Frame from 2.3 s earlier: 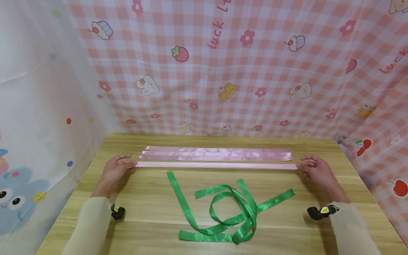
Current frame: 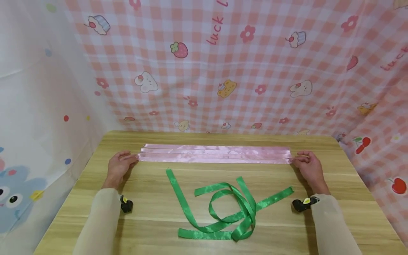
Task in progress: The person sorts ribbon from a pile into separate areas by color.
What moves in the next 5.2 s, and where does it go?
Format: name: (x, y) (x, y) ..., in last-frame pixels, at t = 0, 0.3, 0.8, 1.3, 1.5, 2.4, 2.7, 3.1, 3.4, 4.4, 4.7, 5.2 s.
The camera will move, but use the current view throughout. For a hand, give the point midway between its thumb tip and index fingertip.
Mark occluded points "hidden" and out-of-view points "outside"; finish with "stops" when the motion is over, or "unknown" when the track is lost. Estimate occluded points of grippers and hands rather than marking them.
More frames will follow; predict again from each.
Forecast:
green satin ribbon: (217, 226) (217, 226) (217, 226) (217, 226) (217, 226) (210, 226) (205, 208) (209, 205) (208, 191) (214, 178) stops
left hand: (136, 153) (133, 153) (154, 157) (192, 177) (197, 186) (196, 223) (200, 206) (199, 193) (186, 181) (144, 171) (141, 170) (139, 171)
right hand: (289, 155) (290, 155) (259, 164) (229, 183) (227, 186) (219, 195) (208, 206) (210, 203) (226, 190) (285, 169) (294, 167) (298, 166)

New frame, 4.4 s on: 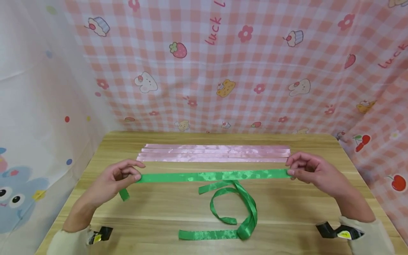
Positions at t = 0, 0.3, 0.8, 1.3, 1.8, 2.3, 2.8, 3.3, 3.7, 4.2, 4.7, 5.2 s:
green satin ribbon: (251, 218) (251, 218) (251, 218) (251, 218) (251, 218) (251, 218) (251, 218) (251, 218) (251, 218) (251, 218) (251, 218) (230, 220)
left hand: (144, 170) (141, 169) (139, 171) (141, 168) (145, 166) (147, 168) (147, 167) (147, 167) (143, 164) (147, 160) (177, 170) (207, 187)
right hand: (284, 167) (292, 165) (297, 164) (299, 162) (294, 163) (292, 166) (293, 168) (293, 169) (295, 167) (262, 180) (240, 192) (231, 201)

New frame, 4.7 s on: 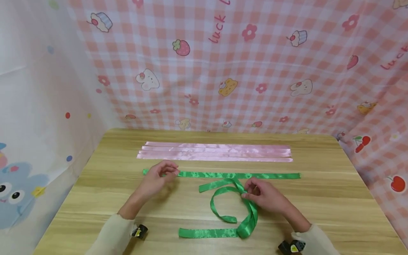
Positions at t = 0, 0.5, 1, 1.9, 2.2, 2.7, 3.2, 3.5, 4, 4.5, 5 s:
green satin ribbon: (251, 215) (238, 218) (236, 211) (220, 179) (218, 176) (217, 173) (217, 177) (216, 174) (216, 174) (216, 178) (216, 182)
left hand: (178, 169) (208, 186) (216, 190) (166, 172) (159, 169) (162, 165) (155, 167) (150, 166) (146, 165) (146, 168) (143, 174)
right hand: (241, 191) (231, 200) (229, 193) (265, 173) (274, 169) (273, 170) (274, 173) (278, 171) (280, 170) (281, 173) (285, 177)

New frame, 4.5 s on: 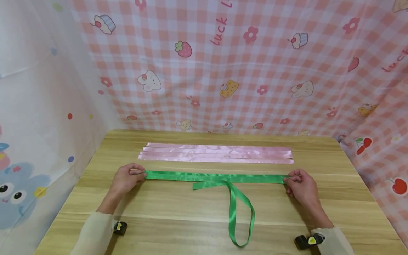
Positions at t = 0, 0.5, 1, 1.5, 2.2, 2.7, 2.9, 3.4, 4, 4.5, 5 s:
left hand: (147, 169) (144, 175) (141, 173) (141, 173) (143, 173) (152, 167) (170, 172) (202, 180) (205, 186) (213, 186) (216, 188)
right hand: (282, 174) (286, 179) (289, 177) (290, 177) (296, 175) (286, 172) (262, 177) (232, 187) (230, 189) (227, 190) (220, 196)

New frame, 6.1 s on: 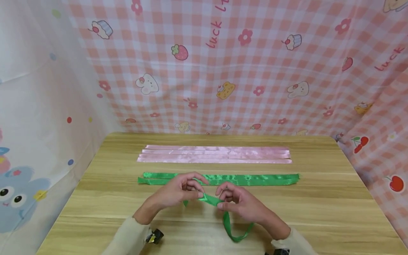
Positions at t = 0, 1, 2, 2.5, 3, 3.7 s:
green satin ribbon: (237, 239) (223, 183) (220, 188) stops
left hand: (204, 186) (165, 178) (150, 180) (143, 181) (140, 182) (140, 178)
right hand: (216, 197) (267, 175) (289, 179) (294, 181) stops

